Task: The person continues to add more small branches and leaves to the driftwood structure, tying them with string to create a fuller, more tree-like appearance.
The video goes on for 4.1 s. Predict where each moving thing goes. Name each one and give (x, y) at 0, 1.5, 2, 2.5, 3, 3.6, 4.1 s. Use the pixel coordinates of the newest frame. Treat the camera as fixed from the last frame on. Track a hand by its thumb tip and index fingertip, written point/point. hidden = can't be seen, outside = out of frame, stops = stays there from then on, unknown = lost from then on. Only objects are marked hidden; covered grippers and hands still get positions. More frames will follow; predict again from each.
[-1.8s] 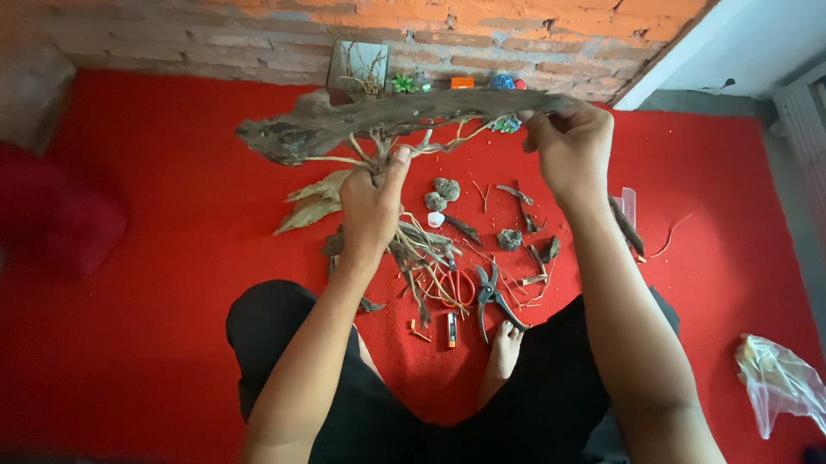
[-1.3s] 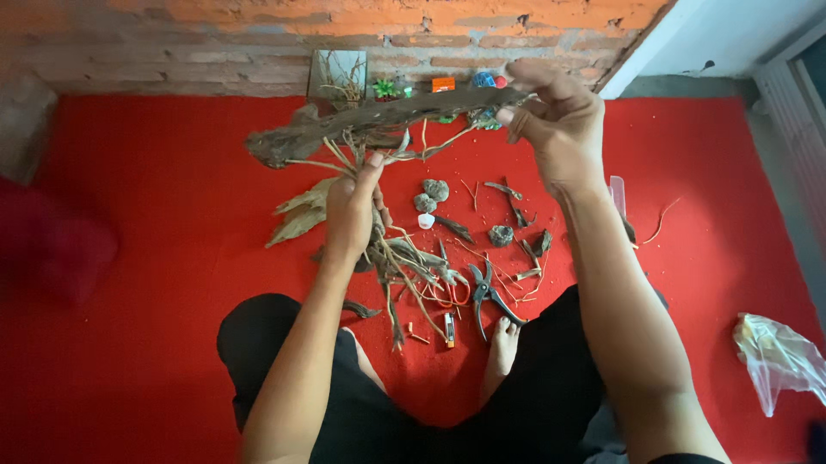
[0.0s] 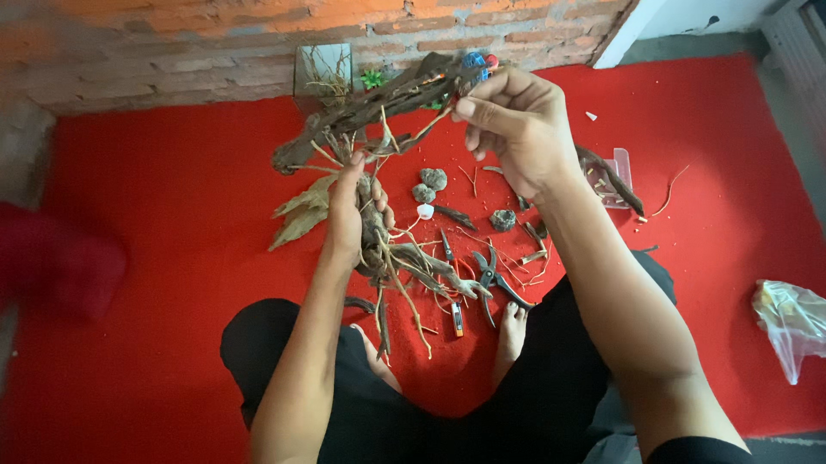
driftwood tree sculpture: (364, 146) (340, 157) (334, 171) (333, 175) (335, 169) (340, 164) (348, 165)
left hand: (355, 157)/(377, 197) (356, 158)/(374, 202) (354, 168)/(363, 205) (361, 170)/(351, 209) (357, 160)/(352, 202) (357, 157)/(357, 185) (366, 161)/(362, 189)
right hand: (458, 105)/(473, 106) (463, 110)/(470, 108) (481, 136)/(473, 112) (469, 131)/(457, 126) (457, 112)/(457, 121) (449, 110)/(453, 105) (450, 107)/(456, 129)

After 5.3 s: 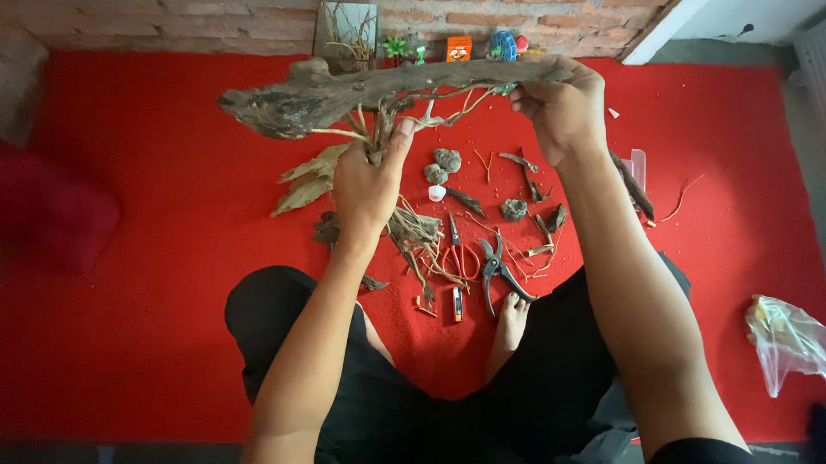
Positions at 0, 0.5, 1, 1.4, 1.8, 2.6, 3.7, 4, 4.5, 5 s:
driftwood tree sculpture: (381, 134) (382, 122) (389, 114) (387, 113) (387, 113) (383, 115) (416, 133) (412, 123) (398, 120) (386, 127)
left hand: (405, 129)/(390, 168) (396, 124)/(397, 173) (394, 123)/(405, 163) (391, 123)/(399, 166) (391, 123)/(405, 159) (390, 125)/(393, 172) (408, 128)/(419, 133) (403, 127)/(413, 169) (401, 129)/(407, 177) (395, 132)/(401, 173)
right hand: (524, 84)/(523, 69) (523, 60)/(532, 67) (530, 62)/(525, 64) (528, 63)/(525, 68) (540, 58)/(530, 69) (534, 56)/(525, 59) (541, 47)/(540, 56) (562, 39)/(541, 62) (538, 56)/(542, 45) (542, 55)/(542, 40)

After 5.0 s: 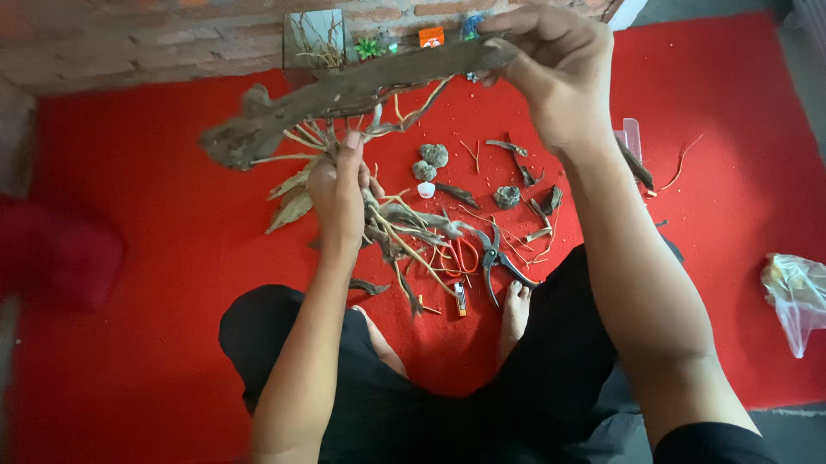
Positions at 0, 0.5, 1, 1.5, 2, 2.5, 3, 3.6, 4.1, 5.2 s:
driftwood tree sculpture: (341, 137) (335, 140) (336, 143) (325, 151) (338, 149) (365, 154) (382, 155) (410, 162) stops
left hand: (354, 140)/(369, 179) (350, 141)/(360, 176) (350, 138)/(363, 178) (339, 130)/(350, 177) (357, 148)/(357, 153) (385, 161)/(383, 151) (407, 159)/(408, 152) (404, 168)/(401, 155) (405, 174)/(383, 163) (417, 170)/(390, 158)
right hand: (485, 42)/(482, 27) (487, 39)/(482, 31) (513, 57)/(500, 56) (474, 81)/(462, 84) (408, 170)/(399, 156) (395, 197)/(384, 169) (403, 190)/(392, 172) (422, 196)/(410, 182) (411, 194)/(411, 186) (410, 188)/(402, 183)

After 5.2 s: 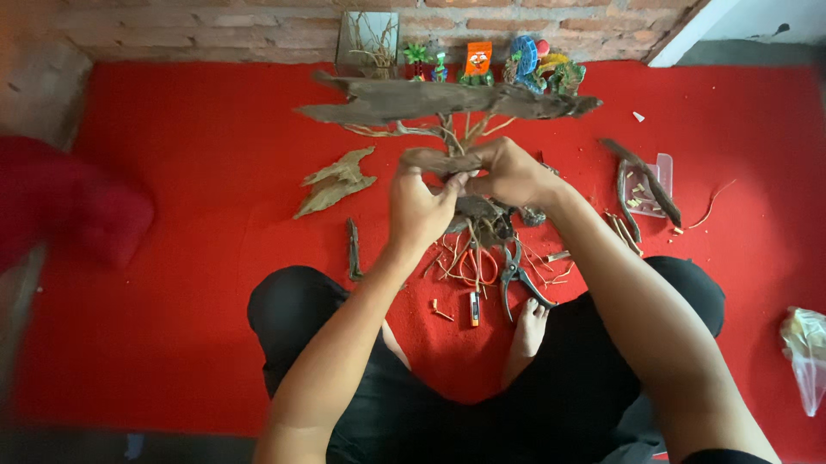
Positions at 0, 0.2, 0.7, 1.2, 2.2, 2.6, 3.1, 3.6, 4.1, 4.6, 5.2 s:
driftwood tree sculpture: (458, 161) (468, 163) (465, 168) (466, 176) (467, 177) (468, 179) (467, 178) (461, 181) (455, 177) (455, 173) (428, 162)
left hand: (466, 172)/(442, 157) (471, 177)/(455, 159) (443, 151)/(436, 137) (440, 148)/(433, 126) (452, 159)/(433, 131) (447, 156)/(433, 130) (463, 159)/(471, 175) (467, 164)/(464, 185) (457, 153)/(449, 166) (460, 143)/(462, 151) (405, 143)/(421, 163)
right hand: (455, 189)/(449, 183) (454, 194)/(452, 179) (449, 209)/(450, 193) (473, 218)/(456, 203) (483, 222)/(462, 208) (483, 215)/(462, 202) (473, 214)/(453, 200) (448, 224)/(466, 212) (449, 214)/(430, 191) (450, 207)/(446, 189) (504, 164)/(498, 137)

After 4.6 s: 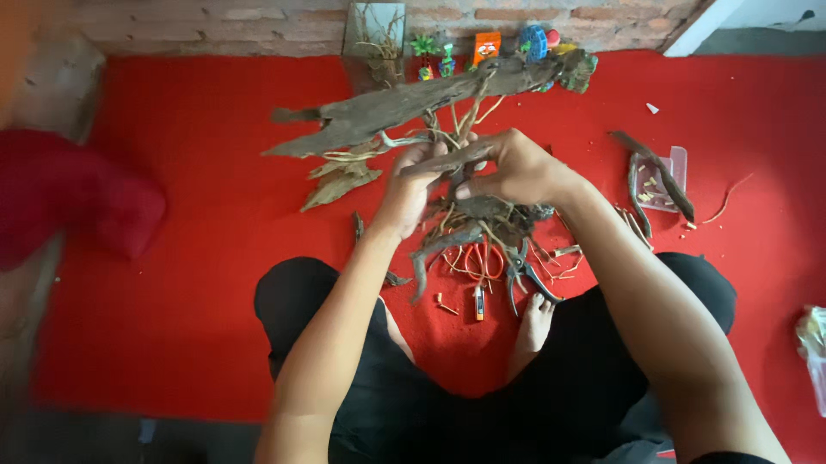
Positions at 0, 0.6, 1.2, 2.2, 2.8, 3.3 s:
driftwood tree sculpture: (458, 165) (431, 154) (412, 145) (395, 153) (394, 148) (399, 146)
left hand: (463, 134)/(465, 142) (407, 134)/(423, 154) (373, 133)/(405, 132) (347, 121)/(378, 117) (357, 114)/(401, 105) (406, 152)/(418, 105)
right hand: (453, 199)/(450, 181) (507, 155)/(501, 127) (510, 149)/(502, 136) (495, 169)/(476, 150) (481, 175)/(467, 164) (485, 169)/(472, 153)

